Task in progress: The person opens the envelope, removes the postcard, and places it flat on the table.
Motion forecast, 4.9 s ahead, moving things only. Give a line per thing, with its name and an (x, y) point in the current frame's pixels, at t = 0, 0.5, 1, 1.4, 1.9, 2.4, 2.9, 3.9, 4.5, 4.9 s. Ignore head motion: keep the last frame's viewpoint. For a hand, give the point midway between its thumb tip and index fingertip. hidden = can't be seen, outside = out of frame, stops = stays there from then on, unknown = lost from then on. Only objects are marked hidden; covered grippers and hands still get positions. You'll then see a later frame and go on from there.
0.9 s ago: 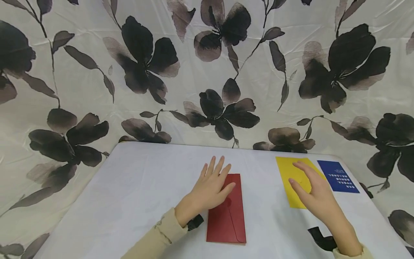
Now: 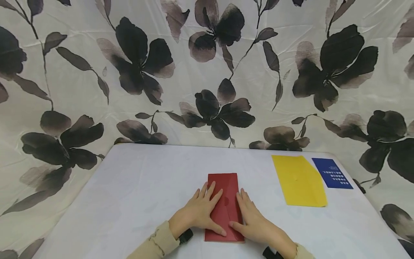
right hand: (227, 206) (224, 212) (225, 212) (225, 212) (225, 211) (225, 212) (226, 212) (237, 209) stops

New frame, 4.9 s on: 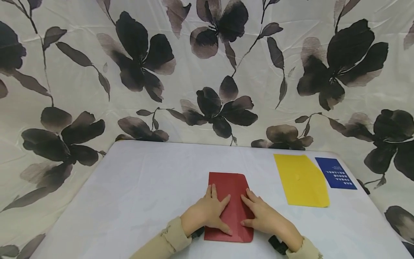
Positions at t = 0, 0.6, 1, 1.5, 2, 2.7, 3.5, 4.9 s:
left hand: (225, 212) (230, 210) (231, 209) (235, 204) (236, 206) (235, 207) stops

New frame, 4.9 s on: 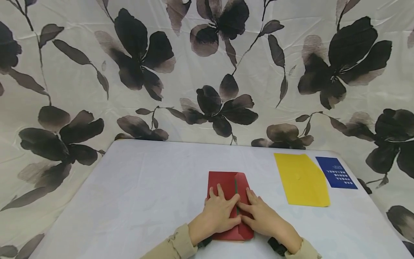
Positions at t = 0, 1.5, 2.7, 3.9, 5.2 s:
green postcard with white text: (237, 201) (241, 203) (242, 204) stops
right hand: (232, 208) (236, 205) (235, 206) (245, 196) (247, 206)

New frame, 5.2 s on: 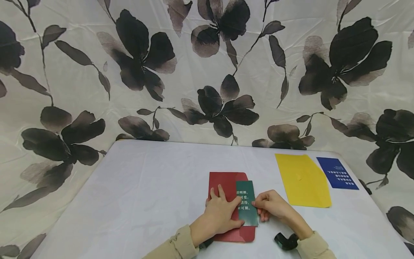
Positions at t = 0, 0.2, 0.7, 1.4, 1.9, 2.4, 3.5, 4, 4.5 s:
red envelope: (228, 206) (229, 206) (229, 206) (228, 206) (228, 207) (227, 208) (227, 209) (228, 215) (229, 221)
green postcard with white text: (246, 204) (248, 203) (252, 203) (263, 201) (271, 203) (270, 203) (268, 204) (270, 212) (272, 220)
left hand: (236, 209) (235, 209) (235, 211) (235, 208) (235, 209) (234, 210) (227, 213) (228, 220) (231, 230)
right hand: (248, 207) (251, 206) (257, 206) (268, 204) (276, 205) (275, 205) (254, 203) (256, 214) (259, 221)

